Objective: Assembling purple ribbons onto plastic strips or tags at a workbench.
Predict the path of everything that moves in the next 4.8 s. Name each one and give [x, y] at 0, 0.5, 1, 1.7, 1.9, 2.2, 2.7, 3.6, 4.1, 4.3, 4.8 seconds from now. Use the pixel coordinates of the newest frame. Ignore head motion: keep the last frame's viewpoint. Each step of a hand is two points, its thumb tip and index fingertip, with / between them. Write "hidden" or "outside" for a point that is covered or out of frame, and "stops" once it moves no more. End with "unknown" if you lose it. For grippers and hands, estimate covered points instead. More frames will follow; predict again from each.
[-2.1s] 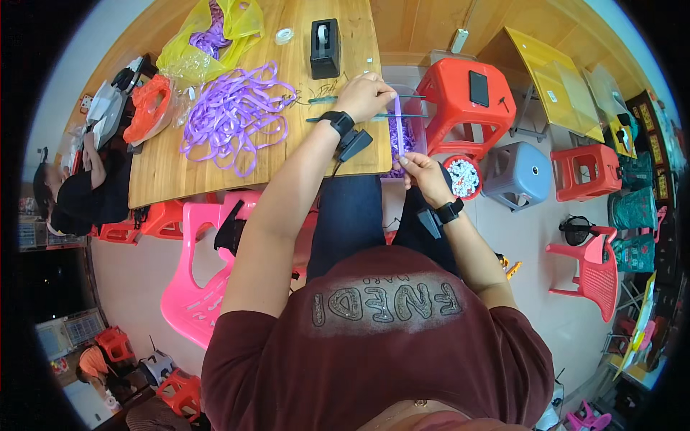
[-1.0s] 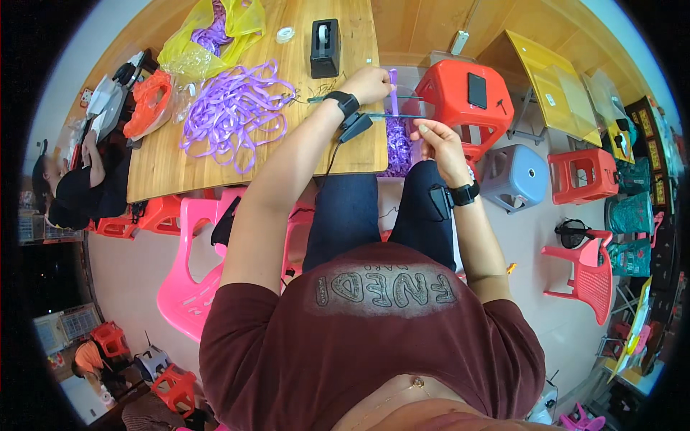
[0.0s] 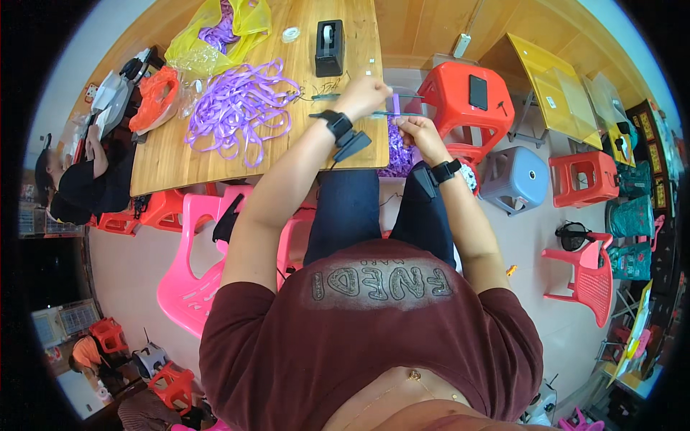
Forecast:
purple satin ribbon: [396, 107] [397, 104] [400, 103] [398, 139] [398, 125] [399, 103] [398, 107] [397, 110] [396, 103] stops
small piece of clear tape: hidden hidden hidden [326, 53] [340, 75] [370, 69] [396, 95] [389, 96] hidden hidden hidden
left hand: [390, 93]/[385, 97] [400, 104]/[399, 116] [395, 116]/[398, 125] [401, 117]/[405, 122] [404, 113]/[404, 126] [403, 117]/[398, 128] [398, 117]/[394, 127] stops
right hand: [398, 121]/[393, 125] [403, 119]/[398, 123] [335, 46]/[342, 53] [330, 52]/[336, 59] [341, 75]/[348, 81] [370, 67]/[377, 75] [401, 99]/[405, 98] [393, 106]/[389, 106] [420, 94]/[415, 101] [412, 95]/[397, 102] [395, 104]/[387, 106]

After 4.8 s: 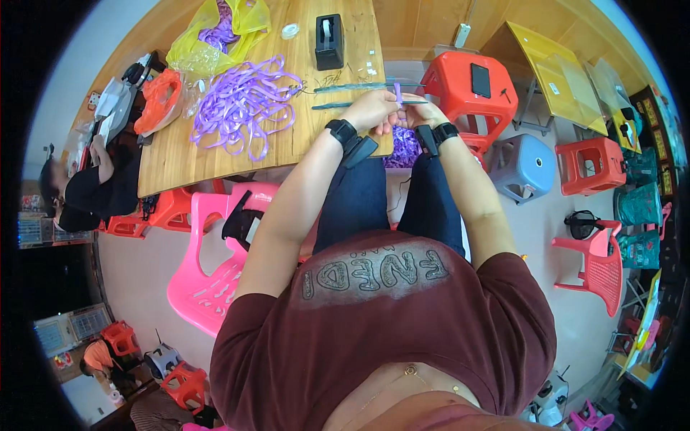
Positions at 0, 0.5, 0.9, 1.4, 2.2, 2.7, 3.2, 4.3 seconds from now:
left hand: [399, 105]/[396, 115] [398, 107]/[398, 113] [398, 105]/[400, 111] [399, 106]/[397, 114] [398, 107]/[399, 112] [398, 107]/[398, 113] [397, 103]/[398, 109] [300, 74]/[297, 72]
right hand: [397, 95]/[390, 97] [408, 78]/[392, 90] [395, 85]/[410, 94] [405, 89]/[406, 94] [399, 90]/[400, 96] [407, 89]/[395, 93] [398, 83]/[393, 86] [434, 96]/[432, 93]

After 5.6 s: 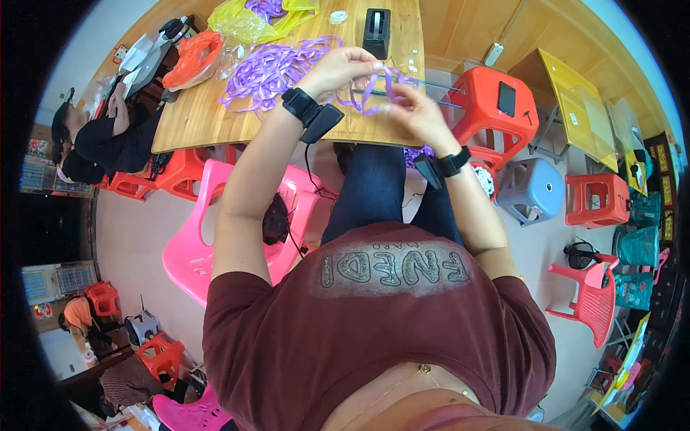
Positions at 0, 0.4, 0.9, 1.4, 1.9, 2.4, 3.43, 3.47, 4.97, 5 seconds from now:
purple satin ribbon: [379, 86] [370, 95] [371, 114] [422, 113] [438, 91] [468, 123] [445, 132] [448, 130] [446, 97] [446, 97]
left hand: [376, 67]/[376, 71] [302, 28]/[307, 34] [298, 38]/[278, 26] [395, 103]/[398, 110] [378, 53]/[393, 64] [460, 140]/[463, 129] [450, 135]/[456, 146] [450, 134]/[456, 146] [427, 107]/[429, 105] [426, 108]/[429, 106]
right hand: [386, 106]/[390, 91] [393, 109]/[394, 104] [397, 116]/[392, 104] [439, 117]/[434, 106] [464, 118]/[459, 110] [481, 118]/[468, 115] [453, 134]/[450, 111] [450, 135]/[446, 114] [462, 91]/[458, 85] [464, 91]/[460, 85]

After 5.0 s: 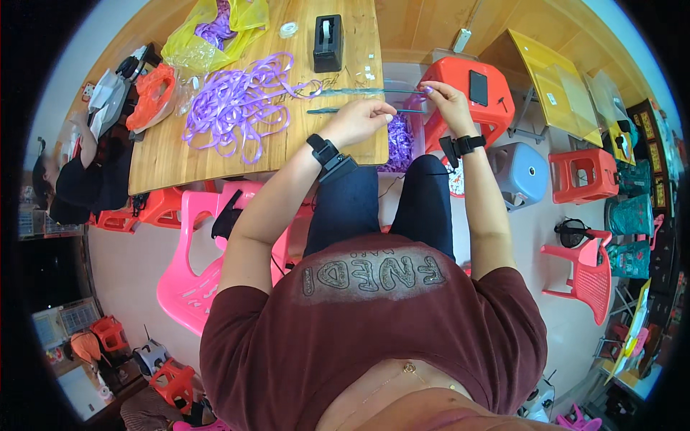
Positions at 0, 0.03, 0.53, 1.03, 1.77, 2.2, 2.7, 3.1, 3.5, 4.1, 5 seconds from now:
purple satin ribbon: [410, 101] [410, 102] [414, 106] [395, 110] [395, 152] [391, 157] [392, 155] [392, 139] [393, 140] [402, 152] [393, 93]
left hand: [389, 117]/[392, 113] [388, 118]/[391, 115] [390, 111]/[395, 108] [392, 102]/[397, 89] [396, 187]/[396, 184] [392, 195]/[394, 196] [391, 183]/[393, 184] [390, 182]/[388, 185] [394, 185]/[393, 187] [406, 226]/[408, 219] [393, 94]/[395, 91]
right hand: [428, 91]/[422, 85] [429, 92]/[424, 86] [413, 96]/[406, 91] [392, 129]/[385, 126] [393, 204]/[388, 208] [387, 212]/[383, 217] [386, 213]/[383, 218] [390, 164]/[389, 158] [392, 122]/[388, 119] [408, 151]/[400, 135] [395, 84]/[393, 86]

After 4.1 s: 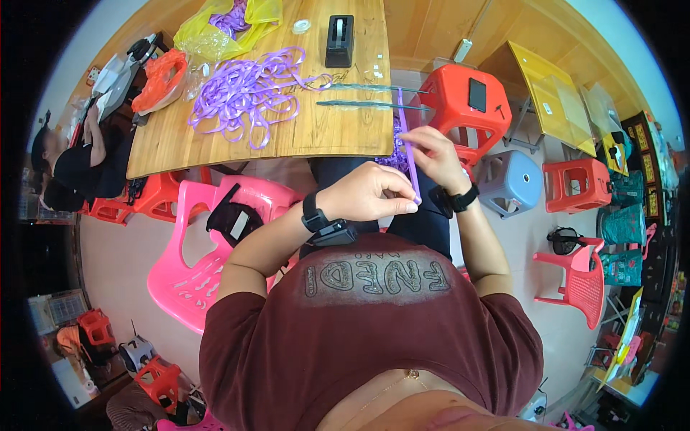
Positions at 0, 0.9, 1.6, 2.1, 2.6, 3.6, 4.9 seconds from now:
purple satin ribbon: [408, 142] [398, 93] [396, 101] [397, 101] [398, 121] [400, 92] [401, 101]
left hand: [412, 210]/[413, 204] [398, 92]/[400, 90] stops
right hand: [412, 144]/[405, 129] [399, 85]/[397, 87] [394, 114]/[394, 107] [391, 112]/[394, 109] [393, 158]/[394, 167] [399, 76]/[397, 71] [402, 111]/[395, 115]

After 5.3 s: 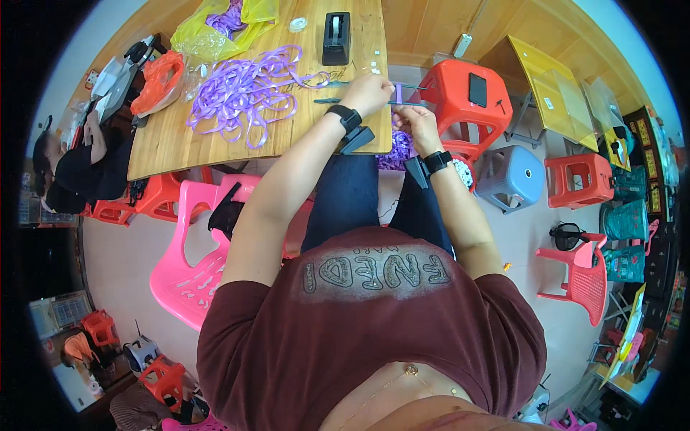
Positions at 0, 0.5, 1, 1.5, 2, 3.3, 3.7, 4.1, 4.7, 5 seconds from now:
purple satin ribbon: [398, 96] [399, 95] [400, 100] [403, 115] [399, 128] [400, 101] stops
small piece of clear tape: hidden hidden hidden [340, 34] [339, 40] [401, 91] [396, 90] [395, 91] hidden hidden
left hand: [394, 89]/[392, 87] [400, 95]/[399, 112] [400, 98]/[400, 113] [398, 109]/[401, 121] [400, 107]/[399, 122] [401, 105]/[399, 113] stops
right hand: [400, 108]/[395, 112] [403, 108]/[398, 111] [402, 84]/[399, 92] [340, 35]/[347, 41] [341, 37]/[343, 42] [403, 92]/[409, 88] [402, 93]/[399, 89] [402, 93]/[394, 91] [406, 96]/[399, 98] [400, 98]/[391, 97]

